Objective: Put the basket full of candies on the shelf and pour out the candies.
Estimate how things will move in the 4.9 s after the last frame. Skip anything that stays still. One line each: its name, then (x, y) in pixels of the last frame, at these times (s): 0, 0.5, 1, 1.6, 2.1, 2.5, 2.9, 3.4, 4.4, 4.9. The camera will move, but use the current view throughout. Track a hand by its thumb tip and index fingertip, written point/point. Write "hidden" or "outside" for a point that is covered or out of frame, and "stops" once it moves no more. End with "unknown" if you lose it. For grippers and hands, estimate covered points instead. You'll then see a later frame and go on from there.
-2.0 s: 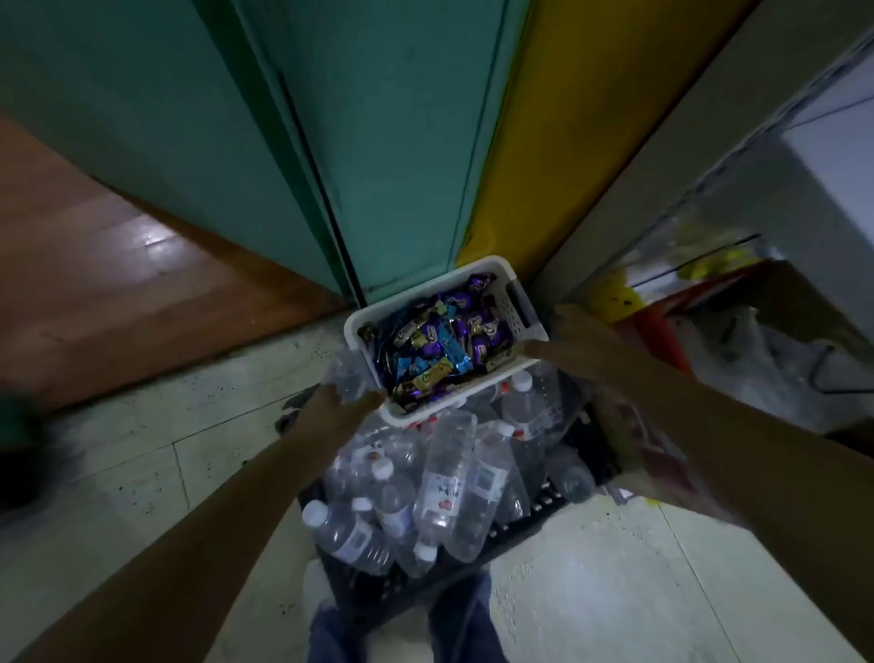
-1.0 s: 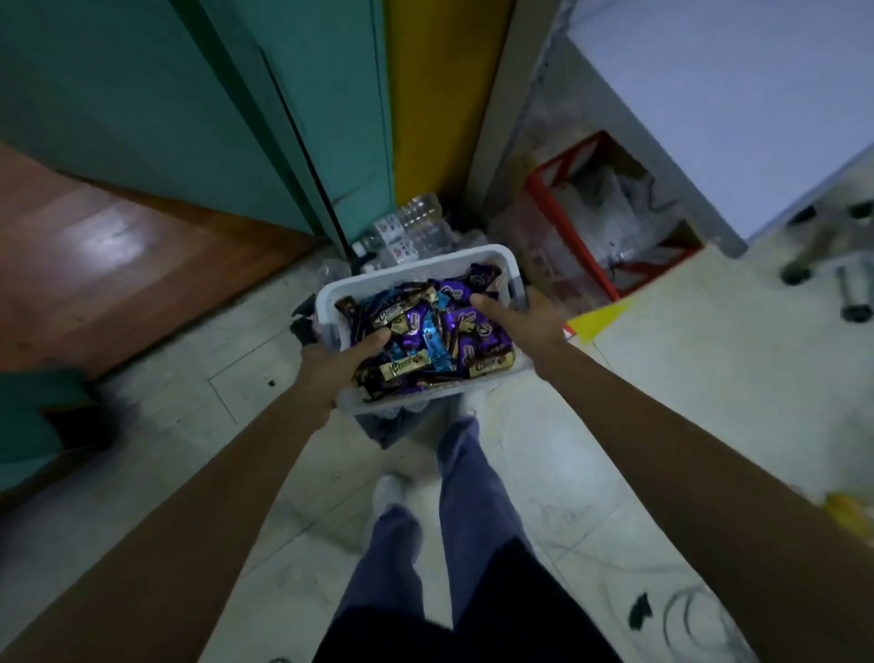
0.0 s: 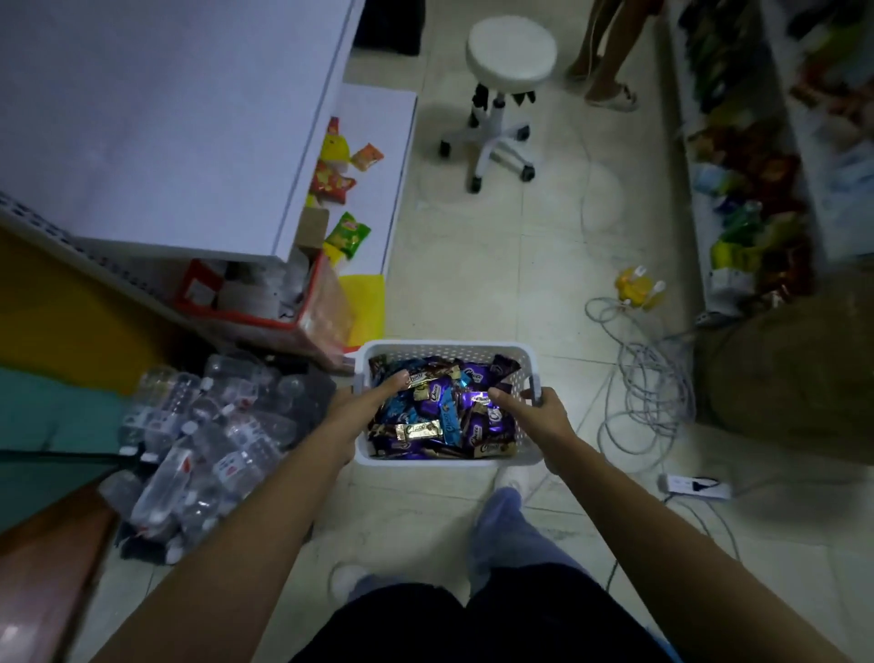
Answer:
white plastic basket: (445, 403) (516, 216) (475, 29) outside outside outside outside outside outside outside
pile of assorted candies: (444, 407) (515, 212) (474, 19) outside outside outside outside outside outside outside
left hand: (408, 371)/(385, 385) (480, 182)/(461, 217) outside/(412, 41) outside outside outside outside outside outside outside
right hand: (488, 393)/(497, 392) (556, 202)/(554, 207) (510, 7)/(519, 21) outside outside outside outside outside outside outside

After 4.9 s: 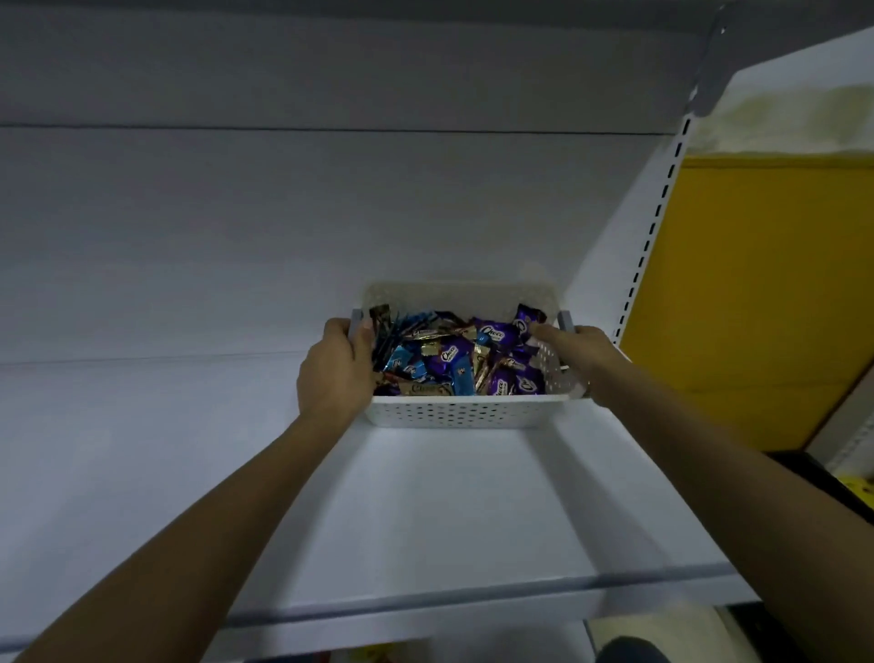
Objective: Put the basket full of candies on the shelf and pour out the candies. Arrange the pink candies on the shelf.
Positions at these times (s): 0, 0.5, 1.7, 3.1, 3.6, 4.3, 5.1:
white plastic basket: (462, 355) (421, 339) (376, 326) (435, 275) (542, 296) (615, 372) (621, 374)
pile of assorted candies: (457, 355) (425, 342) (380, 366) (381, 394) (351, 391) (351, 391) (359, 389)
left hand: (361, 315)/(352, 324) (427, 363)/(376, 308) (405, 376)/(322, 317) (413, 425)/(381, 364) (492, 359)/(488, 305) (568, 351)/(557, 321) (456, 399)/(454, 397)
right hand: (532, 323)/(542, 343) (508, 306)/(501, 323) (458, 310)/(455, 321) (504, 347)/(520, 312) (600, 374)/(615, 367) (717, 384)/(716, 374) (497, 418)/(490, 408)

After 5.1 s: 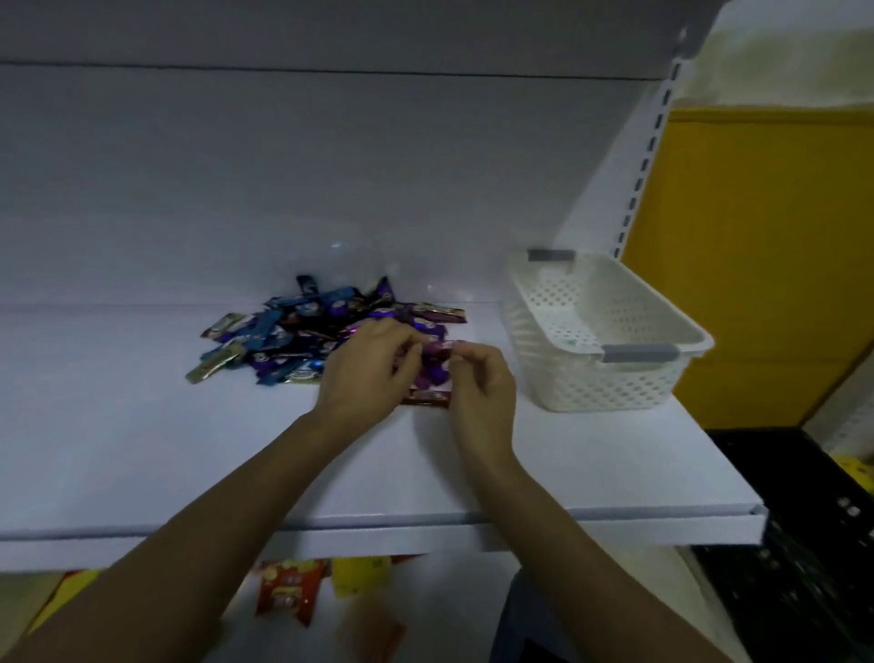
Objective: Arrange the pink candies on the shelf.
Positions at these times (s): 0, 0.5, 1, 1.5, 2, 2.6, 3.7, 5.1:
pile of assorted candies: (335, 339) (345, 339) (346, 337) (354, 351) (361, 343) (343, 338) (145, 337) (145, 337)
handful of mixed candies: hidden hidden hidden hidden hidden (230, 267) outside outside
blue wrapped candy: hidden hidden hidden hidden hidden hidden (6, 326) outside
left hand: (418, 345)/(420, 345) (316, 376)/(297, 342) (321, 378)/(317, 344) (380, 359)/(393, 294) (369, 294)/(392, 266) (232, 220)/(221, 201) outside outside
right hand: (456, 364)/(447, 353) (360, 351)/(390, 320) (361, 352)/(387, 328) (375, 356)/(390, 329) (374, 352)/(387, 327) (248, 300)/(277, 282) (43, 329)/(63, 326) outside

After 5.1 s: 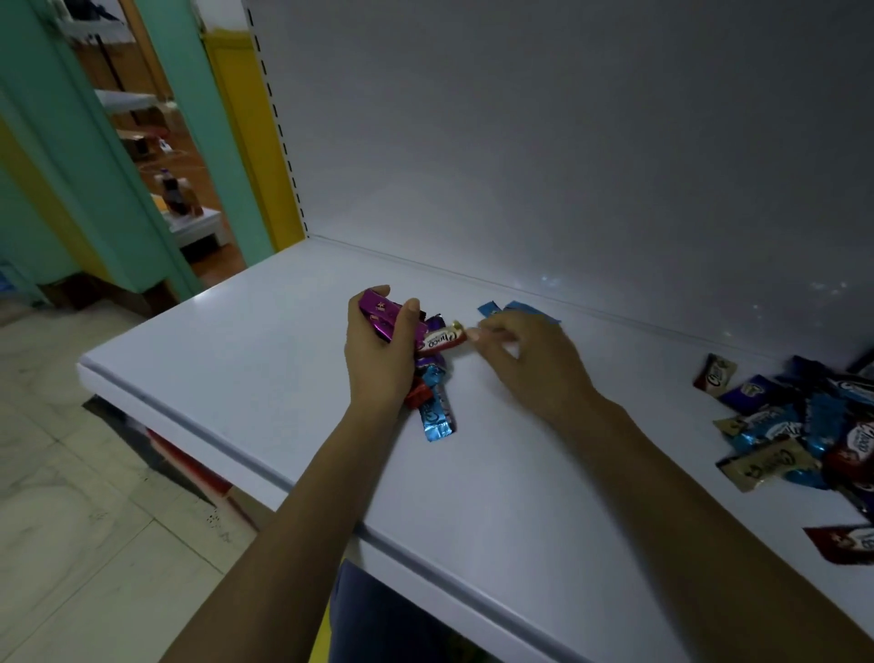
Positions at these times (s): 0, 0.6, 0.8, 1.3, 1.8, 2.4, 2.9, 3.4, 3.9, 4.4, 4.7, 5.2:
handful of mixed candies: (412, 350) (405, 343) (411, 345) (420, 349) (391, 337) (333, 331) (333, 332) (342, 338) (357, 348) (355, 345) (337, 340) (257, 379)
blue wrapped candy: (436, 413) (520, 323) (500, 329) hidden hidden (553, 328) stops
gold wrapped candy: (442, 336) (434, 344) (440, 350) (448, 360) (467, 323) (385, 288) stops
gold wrapped candy: hidden hidden hidden hidden hidden hidden hidden hidden hidden hidden (354, 305) (276, 335)
purple wrapped candy: hidden hidden hidden hidden hidden (349, 318) (349, 317) (372, 319) (403, 299) (413, 300) (406, 309) (308, 333)
left hand: (410, 298)/(389, 287) (394, 294)/(374, 288) (404, 298)/(384, 289) (418, 306)/(399, 293) (391, 295)/(368, 283) (321, 289)/(302, 284) (320, 286)/(300, 279) (339, 289)/(327, 281) (376, 310)/(370, 301) (365, 305)/(357, 305) (339, 295)/(329, 291) (241, 328)/(233, 324)
right hand: (469, 330)/(476, 322) (521, 324)/(512, 315) (513, 331)/(510, 323) (470, 321)/(467, 332) (478, 335)/(479, 331) (388, 290)/(399, 294) (434, 295)/(438, 298) (394, 320)/(392, 319) (430, 300)/(426, 299) (429, 303)/(430, 295) (419, 307)/(414, 302) (300, 338)/(300, 330)

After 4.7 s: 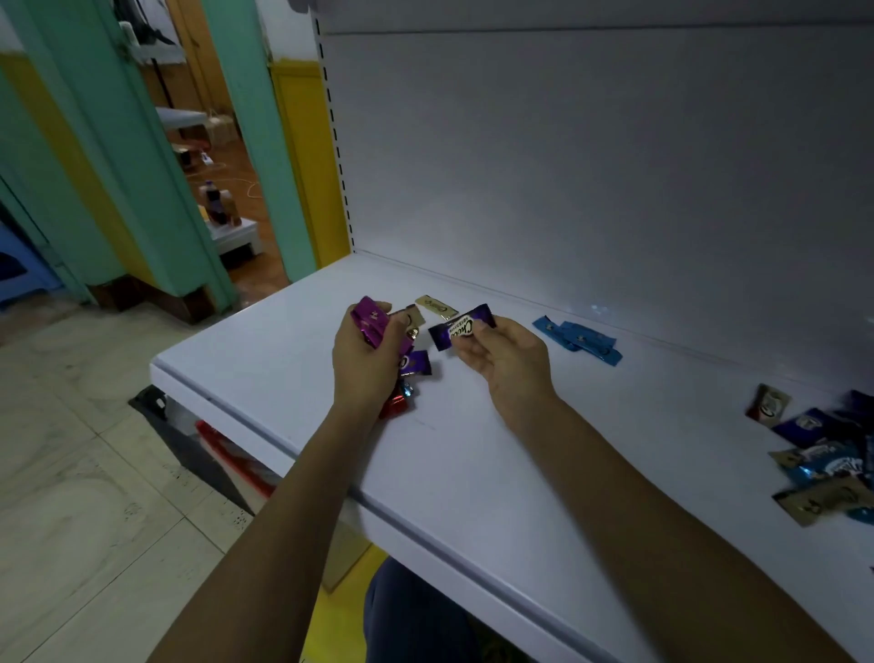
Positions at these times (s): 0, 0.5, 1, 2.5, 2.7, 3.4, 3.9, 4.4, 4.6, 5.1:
handful of mixed candies: (393, 353) (322, 387) (410, 373) (409, 373) (412, 372) (435, 413) (460, 417) (553, 459) (539, 452) (533, 449)
gold wrapped candy: (408, 320) (335, 348) (429, 337) (434, 302) (437, 306) (446, 308) stops
gold wrapped candy: hidden hidden hidden hidden hidden hidden (490, 368) (540, 380) (563, 386) (554, 379)
purple wrapped candy: (462, 327) (364, 345) (347, 369) stops
pink wrapped candy: hidden hidden hidden (393, 334) (396, 333) (469, 349) (536, 358) (586, 428) stops
pink wrapped candy: hidden hidden hidden hidden hidden hidden (477, 345) (603, 385) (661, 368) (582, 415)
left hand: (397, 311)/(388, 306) (311, 338)/(302, 335) (406, 328)/(400, 314) (422, 330)/(411, 332) (427, 330)/(412, 336) (466, 363)/(450, 353) (473, 364)/(481, 361) (594, 417)/(587, 406) (563, 400)/(564, 391) (533, 385)/(548, 370)
right hand: (473, 325)/(468, 320) (356, 349)/(355, 341) (431, 319)/(422, 325) (444, 297)/(446, 298) (448, 303)/(446, 323) (454, 337)/(446, 332) (547, 363)/(535, 369) (602, 389)/(603, 400) (680, 364)/(663, 349) (590, 393)/(570, 403)

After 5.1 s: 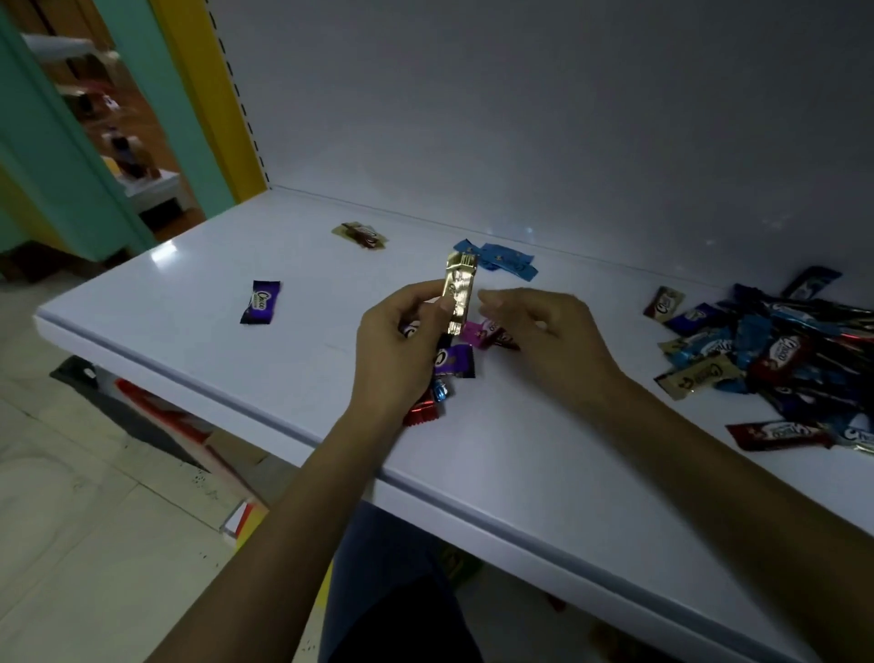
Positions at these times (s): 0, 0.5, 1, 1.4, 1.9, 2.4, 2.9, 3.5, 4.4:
handful of mixed candies: (440, 358) (329, 323) (331, 317) (321, 282) (388, 278) (387, 276) (258, 266) (220, 286) (194, 282)
gold wrapped candy: (457, 290) (383, 216) (343, 229) (352, 228) (352, 228) (352, 228) (352, 228) (352, 228) hidden
purple wrapped candy: hidden hidden hidden hidden hidden (401, 263) (337, 252) (271, 290) (264, 280)
purple wrapped candy: hidden hidden hidden hidden hidden (377, 263) (233, 268) (195, 292) (287, 241)
left hand: (435, 296)/(450, 280) (312, 262)/(316, 253) (305, 257)/(316, 258) (278, 244)/(286, 241) (377, 248)/(387, 255) (392, 259)/(412, 256) (252, 264)/(253, 256) (212, 285)/(203, 276) (165, 285)/(169, 285)
right hand: (489, 298)/(474, 311) (393, 217)/(389, 217) (360, 218)/(365, 241) (314, 282)/(320, 281) (368, 258)/(369, 255) (396, 256)/(397, 249) (338, 243)/(336, 244) (258, 298)/(262, 279) (298, 236)/(294, 225)

